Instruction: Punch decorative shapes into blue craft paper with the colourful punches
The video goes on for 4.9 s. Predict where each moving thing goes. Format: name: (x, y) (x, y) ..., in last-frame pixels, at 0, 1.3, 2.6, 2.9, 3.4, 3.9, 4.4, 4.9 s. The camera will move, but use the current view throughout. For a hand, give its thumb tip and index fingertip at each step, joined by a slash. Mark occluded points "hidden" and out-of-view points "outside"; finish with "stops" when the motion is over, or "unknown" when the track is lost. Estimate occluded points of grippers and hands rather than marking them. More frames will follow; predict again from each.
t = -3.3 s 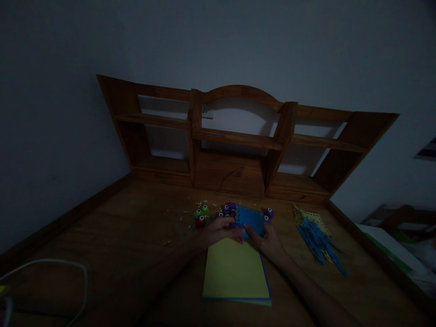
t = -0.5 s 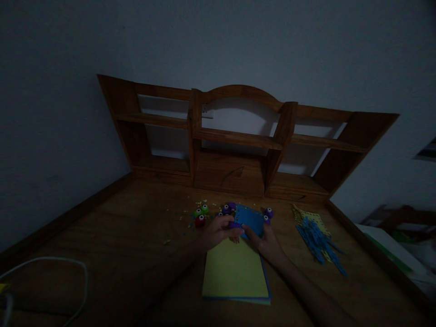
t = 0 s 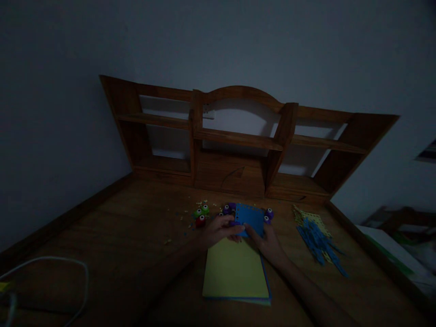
blue craft paper square: (249, 221) (255, 216) stops
purple craft punch: (234, 224) (227, 217) (220, 213) stops
left hand: (243, 229)/(241, 231) (230, 208)/(231, 217) (218, 201)/(220, 223) stops
right hand: (247, 226)/(252, 235) (253, 220)/(259, 233) (254, 218)/(261, 232) (254, 218)/(259, 231) (253, 219)/(259, 232) (253, 219)/(258, 232) (252, 220)/(256, 231) (253, 220)/(253, 230)

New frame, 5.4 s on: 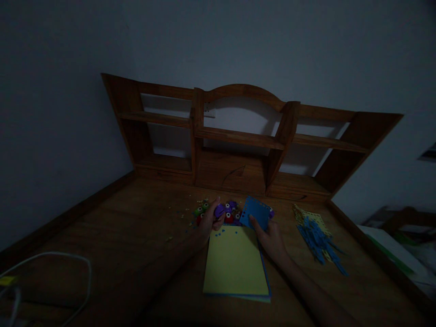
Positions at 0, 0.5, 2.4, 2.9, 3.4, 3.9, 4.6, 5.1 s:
purple craft punch: (219, 211) (220, 211) (225, 210) (226, 208) (228, 209) (228, 209) (228, 211) (229, 213)
left hand: (218, 199)/(220, 221) (219, 199)/(220, 221) (225, 203)/(230, 216) (226, 200)/(226, 210) (229, 204)/(228, 211) (230, 204)/(228, 212) stops
right hand: (253, 219)/(257, 231) (254, 219)/(258, 231) (250, 219)/(247, 240) (252, 219)/(251, 235) (256, 216)/(258, 230) stops

